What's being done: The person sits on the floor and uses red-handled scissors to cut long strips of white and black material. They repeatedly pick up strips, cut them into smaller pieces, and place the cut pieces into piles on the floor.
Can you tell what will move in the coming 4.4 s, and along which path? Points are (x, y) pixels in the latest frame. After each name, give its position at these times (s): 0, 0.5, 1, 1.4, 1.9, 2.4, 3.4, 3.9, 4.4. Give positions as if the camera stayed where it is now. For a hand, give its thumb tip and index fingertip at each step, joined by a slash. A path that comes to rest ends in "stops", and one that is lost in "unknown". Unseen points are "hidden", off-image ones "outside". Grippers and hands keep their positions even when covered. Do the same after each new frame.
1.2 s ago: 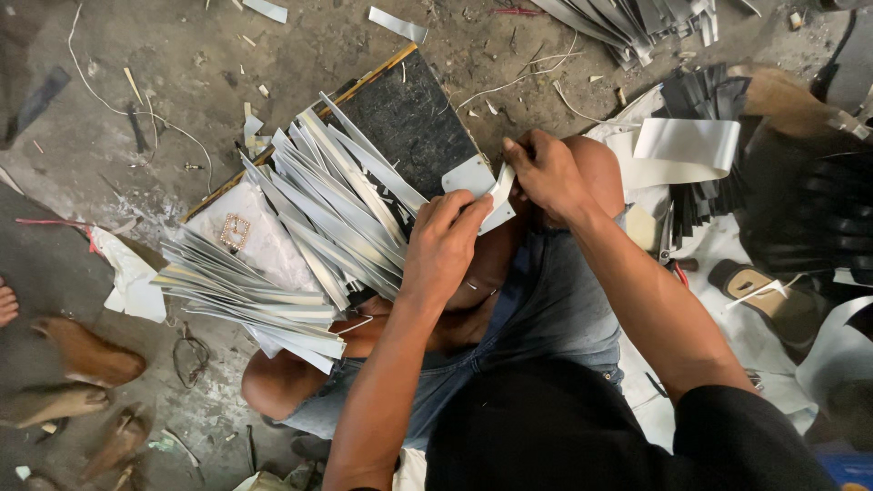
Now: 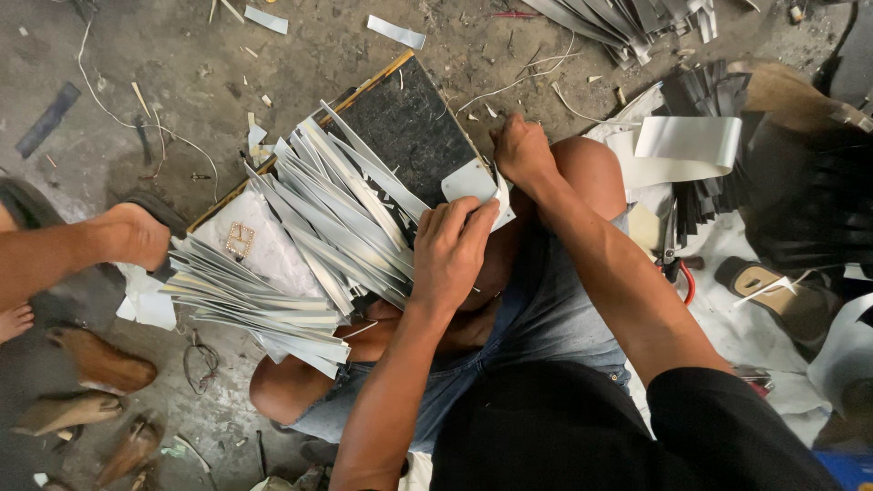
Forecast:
long white strip: (501, 188) (500, 186) (500, 187) (500, 188) (502, 178) (552, 121) (502, 187) (496, 196) (494, 190)
left hand: (492, 218)/(494, 203) (491, 215)/(493, 200) (493, 214)/(495, 201) (496, 209)/(495, 199) (501, 214)/(500, 199) (505, 224)/(505, 203) (501, 221)/(470, 197) stops
right hand: (493, 130)/(511, 134) (492, 131)/(506, 123) (493, 130)/(505, 117) (499, 127)/(507, 114) (503, 114)/(513, 102) (578, 6)/(599, 9) (535, 121)/(527, 138) (527, 122)/(533, 145) (519, 141)/(521, 154)

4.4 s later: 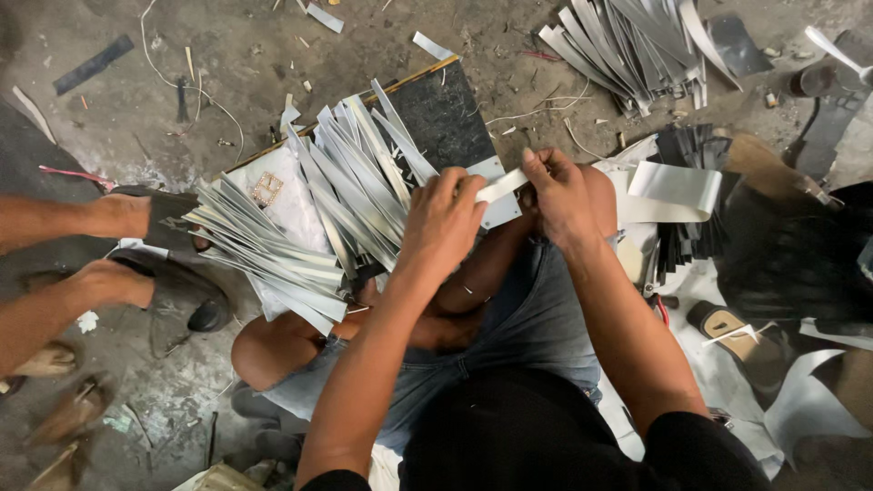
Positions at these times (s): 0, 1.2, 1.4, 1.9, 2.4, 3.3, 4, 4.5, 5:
long white strip: (501, 187) (505, 185) (512, 180) (510, 183) (507, 183) (519, 177) (546, 178) (508, 178) (510, 182)
left hand: (485, 205)/(482, 183) (486, 205)/(497, 182) (494, 201)/(509, 176) (489, 207)/(499, 187) (490, 202)/(499, 181) (513, 199)/(512, 181) (527, 206)/(522, 167) (482, 204)/(495, 181) (504, 203)/(510, 175)
right hand: (527, 150)/(526, 163) (510, 158)/(512, 165) (520, 161)/(530, 169) (517, 163)/(514, 173) (517, 162)/(512, 170) (525, 150)/(522, 158) (543, 156)/(545, 160) (513, 154)/(508, 161) (516, 146)/(517, 162)

